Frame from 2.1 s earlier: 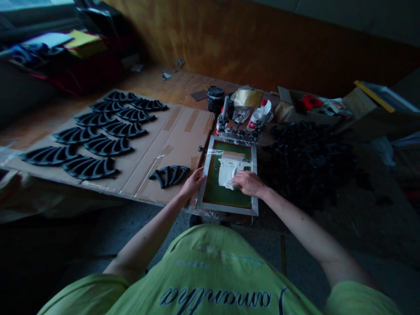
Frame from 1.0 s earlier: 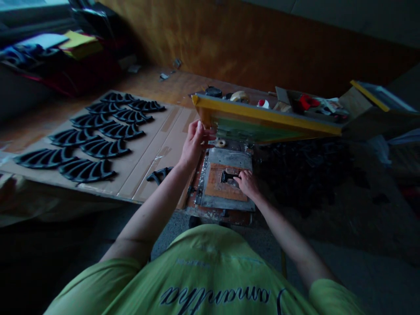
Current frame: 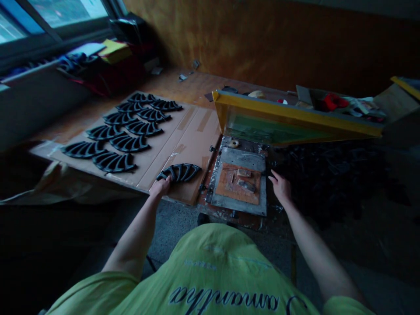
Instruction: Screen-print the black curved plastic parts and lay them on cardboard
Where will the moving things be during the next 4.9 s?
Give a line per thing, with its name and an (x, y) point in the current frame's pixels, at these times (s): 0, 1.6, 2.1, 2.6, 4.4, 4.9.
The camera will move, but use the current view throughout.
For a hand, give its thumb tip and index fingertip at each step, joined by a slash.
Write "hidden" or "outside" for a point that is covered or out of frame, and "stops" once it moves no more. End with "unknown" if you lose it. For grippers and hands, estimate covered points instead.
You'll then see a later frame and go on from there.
row of black curved plastic parts: hidden (181, 103) (188, 103) (186, 103) (192, 108) (192, 108)
black curved plastic part: (272, 168) hidden hidden (239, 182) (236, 177) (236, 177)

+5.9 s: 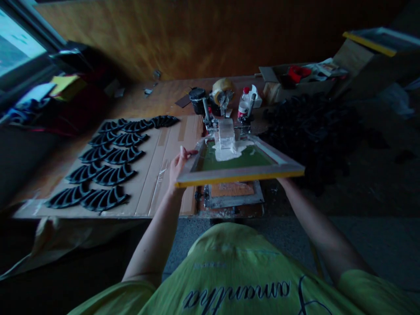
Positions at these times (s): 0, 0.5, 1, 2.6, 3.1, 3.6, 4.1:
screen printing frame: (233, 159) (231, 173) (230, 173) (236, 116) (236, 116) (234, 173) (231, 173)
ink squeegee: (226, 133) (226, 159) (228, 171) hidden hidden (228, 145) (227, 169)
left hand: (183, 149)/(195, 155) (208, 180)/(203, 172) (208, 180)/(204, 173) (185, 183)/(180, 186) (175, 135)/(184, 138) (201, 172)/(203, 168) (208, 181)/(205, 174)
right hand: (264, 155)/(260, 153) (228, 163)/(227, 157) (232, 176)/(232, 177) (274, 168)/(269, 168) (239, 173)/(230, 168) (255, 152)/(252, 150) (234, 172)/(231, 174)

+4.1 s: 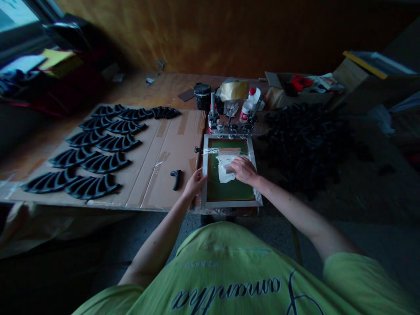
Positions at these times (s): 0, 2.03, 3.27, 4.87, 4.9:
screen printing frame: (230, 171) (240, 113) (231, 171) (244, 110) (245, 112)
ink squeegee: (228, 166) hidden (229, 152) stops
black curved plastic part: hidden (297, 178) hidden (231, 172) (231, 172)
right hand: (235, 170)/(232, 172) (299, 175)/(294, 179) (242, 150)/(242, 138) (239, 171)/(244, 170) (238, 173)/(242, 171)

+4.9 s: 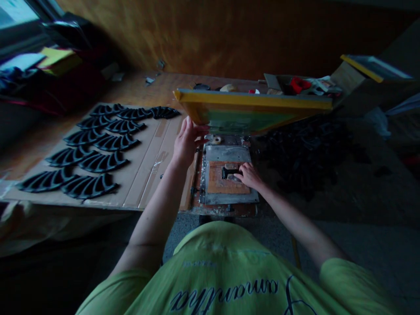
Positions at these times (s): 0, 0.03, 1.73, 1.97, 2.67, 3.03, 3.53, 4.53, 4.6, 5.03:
screen printing frame: (243, 111) (244, 113) (245, 118) (234, 168) (229, 172) (229, 171) (243, 146) (247, 113) stops
ink squeegee: (228, 152) (228, 152) (228, 152) (228, 152) (231, 176) (229, 173) (230, 126) stops
black curved plastic part: (229, 172) (229, 172) (162, 181) stops
black curved plastic part: hidden hidden (224, 174) hidden hidden hidden (228, 174) (149, 188) (151, 187) (153, 186)
black curved plastic part: hidden hidden hidden hidden hidden hidden hidden (279, 188) (277, 185) (225, 173)
left hand: (190, 121)/(196, 123) (189, 119)/(196, 122) (187, 118)/(199, 122) (198, 160)/(202, 159) (207, 175)/(202, 169) (205, 176)/(201, 170) (185, 136)/(196, 139) (154, 186)/(158, 193) (156, 185)/(158, 194) (175, 151)/(178, 158)
right hand: (237, 172)/(242, 170) (236, 174)/(240, 172) (233, 174)/(227, 172) unknown

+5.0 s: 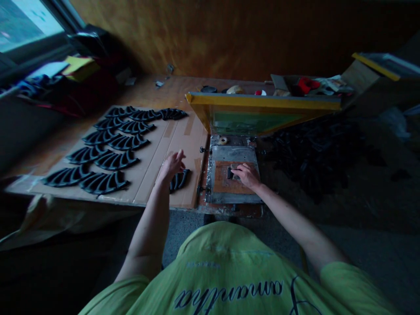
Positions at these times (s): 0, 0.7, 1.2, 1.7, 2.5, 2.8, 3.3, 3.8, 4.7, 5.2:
screen printing frame: (253, 114) (235, 171) (234, 172) (235, 172) (255, 112) stops
ink squeegee: (237, 126) (237, 126) (237, 176) (233, 160) hidden hidden hidden hidden hidden hidden
black curved plastic part: (186, 177) (186, 177) (186, 177) (186, 177) (186, 177) (186, 177) (186, 177) (186, 177) (186, 176) (183, 166)
black curved plastic part: (180, 179) (180, 179) (180, 179) (180, 179) (180, 179) (180, 179) (180, 179) (180, 179) (179, 175) (178, 166)
black curved plastic part: (170, 178) (170, 178) (170, 178) (170, 178) (170, 178) (170, 178) (170, 178) (170, 178) (169, 175) (166, 162)
black curved plastic part: (161, 184) (163, 182) (163, 182) (163, 182) (163, 182) (163, 182) (163, 182) (163, 182) (163, 178) (162, 165)
black curved plastic part: (230, 173) hidden hidden hidden (233, 172) (204, 175) (155, 190) (155, 188) (155, 186) (155, 168)
black curved plastic part: hidden hidden hidden hidden hidden hidden (268, 155) (275, 156) (231, 173) (231, 173)
left hand: (183, 151)/(185, 157) (211, 176)/(208, 169) (212, 177)/(208, 171) (212, 177)/(208, 170) (205, 141)/(213, 145) (209, 176)/(214, 182) (159, 189)/(160, 198) (160, 186)/(161, 195) (187, 184)/(177, 179) (182, 177)/(177, 170)
right hand: (236, 173)/(231, 172) (243, 151)/(245, 137) (241, 180)/(237, 181) (233, 167)/(230, 159) (240, 171)/(241, 171) (224, 184)/(226, 186) (273, 163)/(272, 159) (276, 157)/(276, 156) (240, 174)/(235, 172) (239, 174)/(236, 172)

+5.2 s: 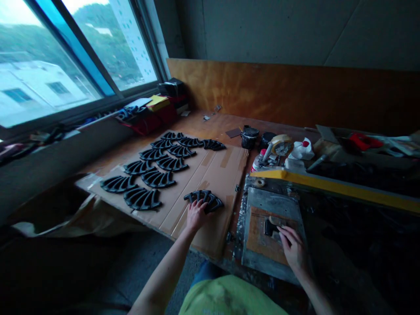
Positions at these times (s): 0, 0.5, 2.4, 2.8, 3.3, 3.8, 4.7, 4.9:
screen printing frame: (335, 182) (335, 182) (289, 224) (276, 230) (274, 228) (273, 227) (284, 168) (284, 168)
ink squeegee: hidden hidden (301, 196) (285, 213) (291, 247) (288, 219) hidden hidden
black curved plastic part: (218, 204) (219, 162) (222, 162) (222, 162) (222, 162) (222, 162) hidden hidden
black curved plastic part: (211, 200) (215, 160) (218, 160) (218, 160) (218, 160) (218, 160) hidden hidden
black curved plastic part: (205, 197) (211, 157) (213, 159) (213, 159) (213, 159) (213, 159) hidden hidden
black curved plastic part: (198, 196) (206, 153) (209, 158) (209, 158) (209, 158) (209, 158) hidden hidden
black curved plastic part: (190, 197) (200, 152) (205, 159) (205, 159) (205, 159) (205, 159) hidden hidden
black curved plastic part: (270, 228) (271, 228) hidden hidden hidden hidden (258, 228) hidden
left hand: (212, 213)/(208, 203) (212, 168)/(212, 161) (260, 208)/(256, 205) (249, 226)/(241, 213) (248, 226)/(243, 215) (250, 227)/(242, 213) (269, 237)/(272, 246) unknown
right hand: (282, 234)/(276, 229) (279, 235)/(277, 231) (318, 228)/(310, 220) (279, 214)/(279, 203) (286, 243)/(283, 246) (277, 225)/(273, 215) (285, 238)/(282, 238) (328, 236)/(322, 228)

